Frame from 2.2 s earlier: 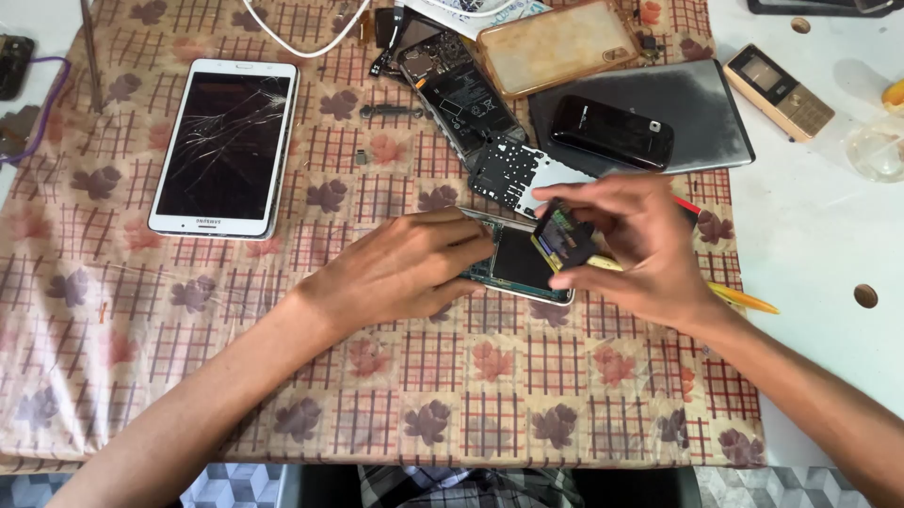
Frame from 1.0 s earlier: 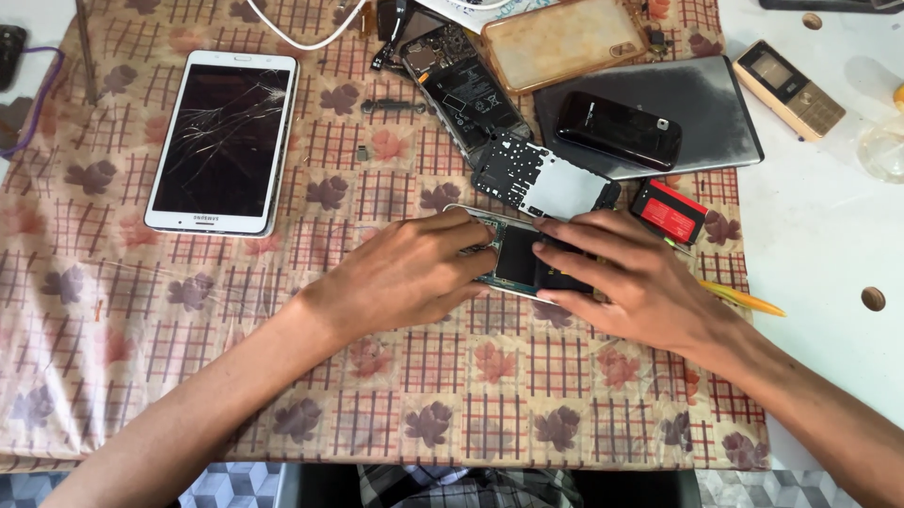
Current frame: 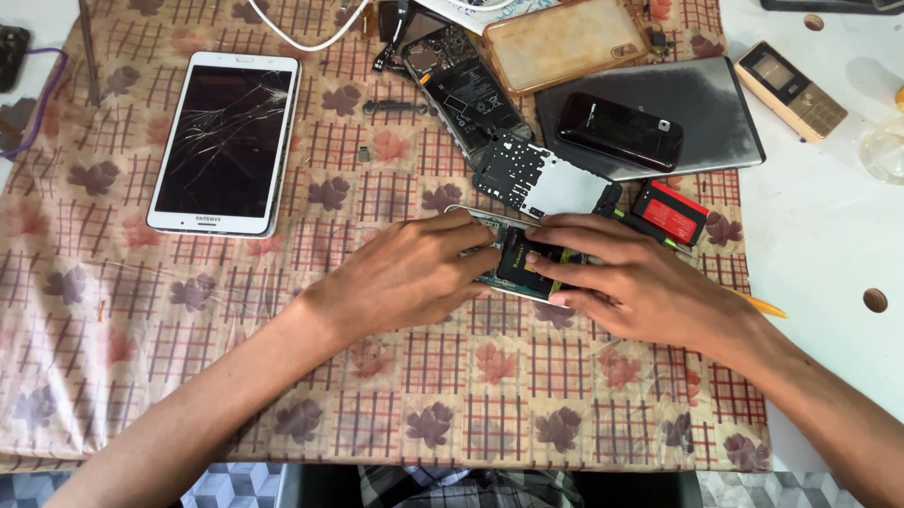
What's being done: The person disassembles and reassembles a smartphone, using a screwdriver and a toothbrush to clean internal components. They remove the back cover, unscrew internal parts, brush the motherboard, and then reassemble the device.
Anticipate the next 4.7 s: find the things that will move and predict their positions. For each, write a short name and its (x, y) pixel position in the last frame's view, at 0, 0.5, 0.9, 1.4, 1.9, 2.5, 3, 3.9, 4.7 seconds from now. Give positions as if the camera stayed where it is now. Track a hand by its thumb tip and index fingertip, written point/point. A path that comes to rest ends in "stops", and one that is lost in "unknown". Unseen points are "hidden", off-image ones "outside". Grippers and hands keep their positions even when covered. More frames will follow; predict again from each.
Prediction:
white-edged black smartphone: (511, 255) (510, 259) (511, 261) (518, 259) (518, 259) (510, 254) (508, 274) (508, 256) (513, 262)
black and silver perforated phone plate: (547, 183) (547, 183) (547, 183) (547, 183) (533, 212) (520, 253) (524, 245) (510, 255) (515, 263)
left hand: (481, 288)/(488, 257) (473, 282)/(506, 255) (477, 275)/(508, 261) (441, 271)/(520, 264) (489, 307)/(511, 260) (464, 290)/(486, 201) (471, 245)/(458, 249) (442, 296)/(466, 216) (467, 289)/(480, 226)
right hand: (558, 304)/(536, 275) (567, 287)/(534, 273) (564, 304)/(546, 284) (586, 229)/(593, 186) (599, 222)/(594, 217) (553, 296)/(539, 286) (586, 255)/(588, 240) (540, 311)/(534, 250) (537, 304)/(540, 216)

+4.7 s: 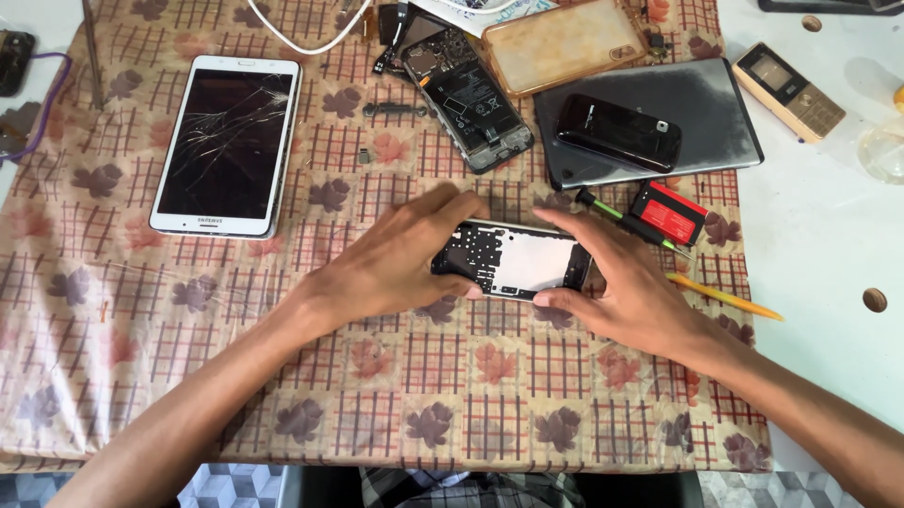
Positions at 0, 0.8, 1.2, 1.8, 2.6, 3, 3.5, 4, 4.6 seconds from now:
white-edged black smartphone: (511, 261) (518, 273) (519, 254) (531, 254) (535, 266) (536, 298) (541, 313) (549, 309) (575, 319)
black and silver perforated phone plate: (513, 261) (518, 274) (521, 257) (532, 260) (535, 266) (536, 298) (541, 313) hidden hidden
left hand: (466, 289)/(479, 226) (476, 289)/(493, 253) (486, 263)/(491, 250) (484, 258)/(489, 254) (506, 253)/(501, 255) (510, 265)/(506, 268) (506, 263)/(514, 272) (527, 330)/(542, 268) (514, 319)/(544, 297)
right hand: (536, 303)/(538, 215) (541, 296)/(549, 258) (568, 269)/(566, 258) (587, 253)/(584, 240) (563, 276)/(564, 273) (552, 301)/(560, 296) (553, 310)/(553, 285) (581, 306)/(570, 291) (594, 325)/(599, 300)

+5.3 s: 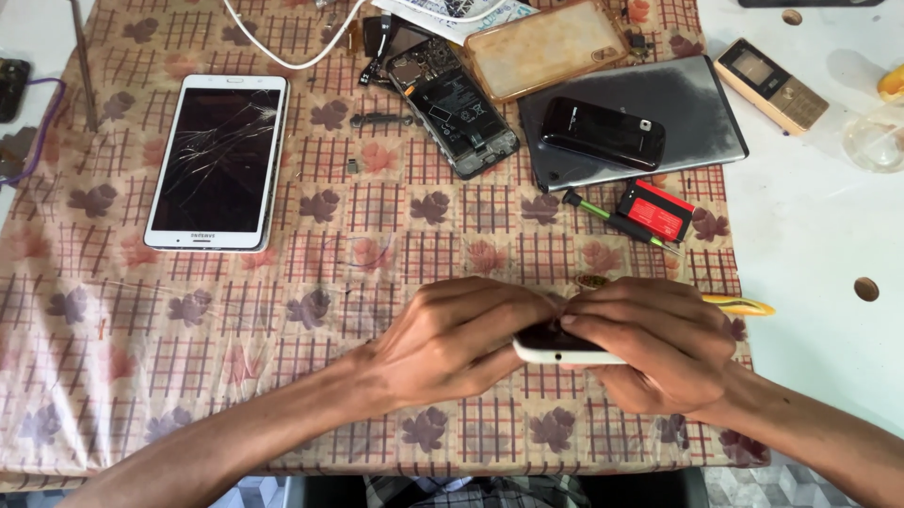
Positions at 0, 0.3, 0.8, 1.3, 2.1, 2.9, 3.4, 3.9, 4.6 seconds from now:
white-edged black smartphone: (562, 343) (554, 346) (558, 293) (560, 272) (531, 301) (568, 327) (536, 259) (541, 284) (532, 274)
left hand: (531, 338)/(542, 312) (518, 321)/(534, 308) (502, 269)/(508, 264) (468, 256)/(493, 258) (487, 284)/(485, 290) (522, 297)/(528, 302) (479, 254)/(493, 242) (489, 284)/(498, 279) (462, 259)/(490, 262)
right hand: (571, 335)/(572, 321) (578, 335)/(563, 337) (625, 277)/(606, 274) (605, 264)/(604, 257) (576, 267)/(578, 266) (609, 323)/(603, 303) (588, 249)/(585, 242) (598, 279)/(589, 273) (584, 264)/(575, 256)

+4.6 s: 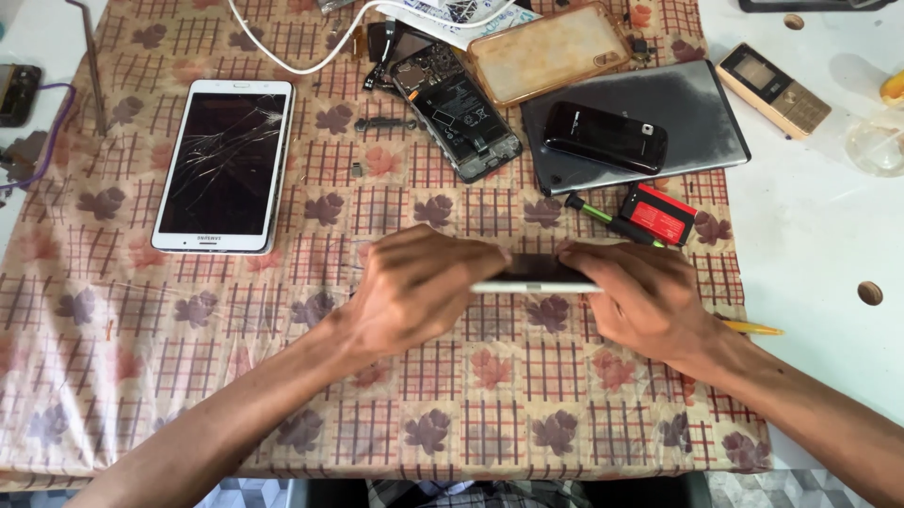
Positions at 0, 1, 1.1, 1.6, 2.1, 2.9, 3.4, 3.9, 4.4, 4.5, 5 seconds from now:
white-edged black smartphone: (534, 274) (530, 246) (522, 252) (516, 268) (512, 274) (510, 275) (503, 278) (511, 277) (523, 254) (525, 256) (513, 274)
yellow toothbrush: (740, 326) (740, 326) (740, 326) (740, 326) (615, 280) (614, 257) (576, 282) (564, 273) (599, 289) (605, 298) (601, 325)
left hand: (463, 259)/(492, 262) (446, 280)/(468, 223) (460, 301)/(488, 233) (463, 292)/(493, 231) (472, 308)/(479, 225) (439, 302)/(474, 226) (439, 326)/(476, 223) (445, 303)/(480, 228) (440, 236)/(483, 237) (424, 242)/(477, 238) (453, 284)/(479, 256)
right hand: (586, 264)/(576, 255) (595, 252)/(561, 244) (574, 269)/(546, 254) (558, 342)/(519, 269) (630, 286)/(605, 270) (612, 270)/(573, 250) (598, 300)/(533, 265) (590, 272)/(563, 261) (586, 275)/(589, 254) (589, 279)/(586, 257) (562, 341)/(552, 271)

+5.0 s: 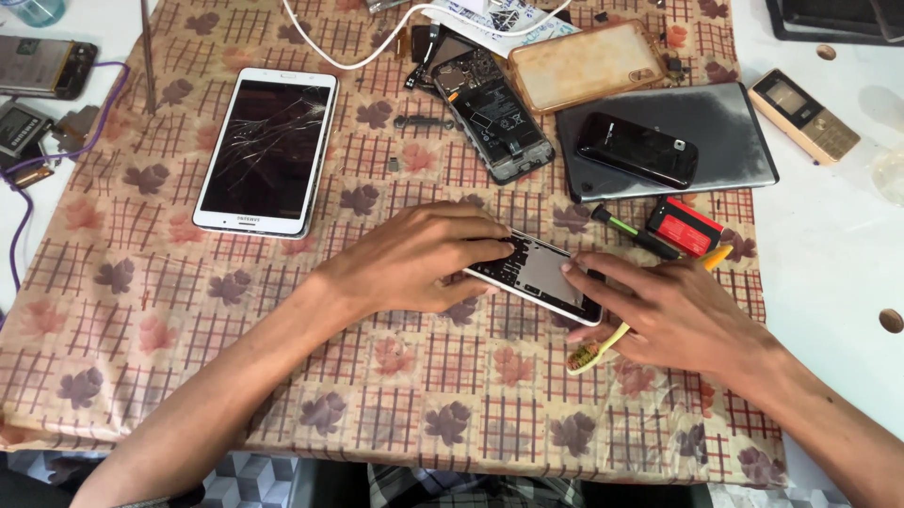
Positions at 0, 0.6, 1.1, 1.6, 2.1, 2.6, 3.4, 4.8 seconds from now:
white-edged black smartphone: (537, 275) (530, 278) (530, 279) (525, 269) (522, 269) stops
black and silver perforated phone plate: (538, 274) (530, 278) (530, 279) (525, 269) (522, 269) (525, 267) (526, 266) (520, 261)
yellow toothbrush: (629, 326) (597, 269) (591, 260) (598, 261) (544, 237) (606, 268) (643, 292) (521, 294)
left hand: (477, 280)/(505, 254) (481, 301)/(512, 237) (475, 289)/(507, 221) (485, 292)/(512, 163) (492, 312)/(501, 159) (486, 296)/(509, 166) (486, 294)/(524, 178) (462, 299)/(512, 229)
right hand: (580, 345)/(574, 275) (623, 281)/(590, 267) (651, 294)/(592, 259) (669, 302)/(603, 261) (611, 260)/(553, 232) (684, 305)/(624, 272) (726, 350)/(656, 293) (586, 325)/(548, 305)

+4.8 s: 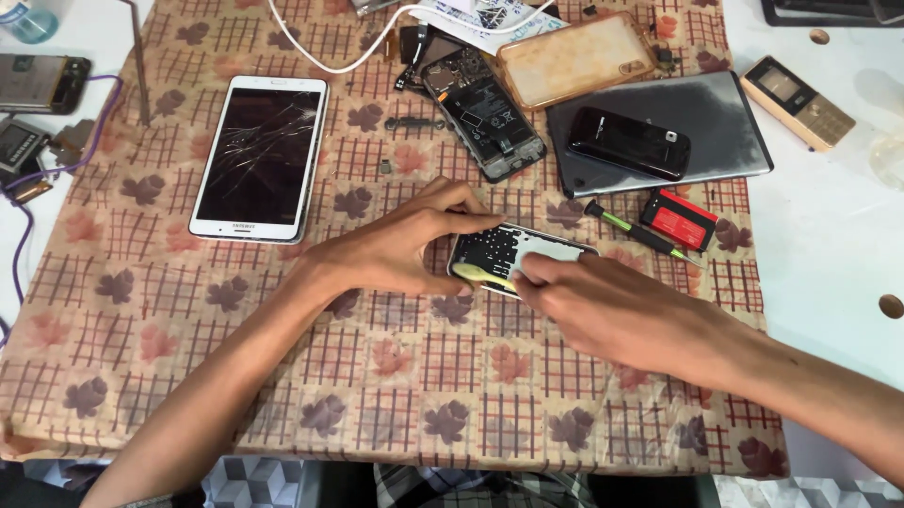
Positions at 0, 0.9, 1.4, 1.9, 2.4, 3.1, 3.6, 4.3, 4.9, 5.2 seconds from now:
black and silver perforated phone plate: (514, 255) (525, 263) (524, 267) (520, 265) (523, 265) (522, 264) (522, 263) (516, 263) (521, 262) (533, 248)
yellow toothbrush: (514, 288) (591, 305) (525, 220) (547, 227) (639, 261) (561, 293) (559, 287) (515, 231) (621, 262) (633, 280)
left hand: (458, 296)/(505, 225) (459, 291)/(500, 207) (460, 301)/(503, 173) (464, 303)/(508, 194) (459, 298)/(504, 221) (457, 297)/(502, 219) (456, 300)/(502, 215) (450, 299)/(492, 210) (468, 297)/(499, 219) (489, 265)/(495, 233)
right hand: (583, 316)/(544, 298) (628, 342)/(586, 314) (582, 224)/(525, 212) (626, 246)/(557, 218) (713, 304)/(654, 252) (626, 306)/(572, 284) (615, 300)/(561, 278) (565, 230)/(532, 219) (680, 314)/(633, 252) (649, 297)/(621, 248)

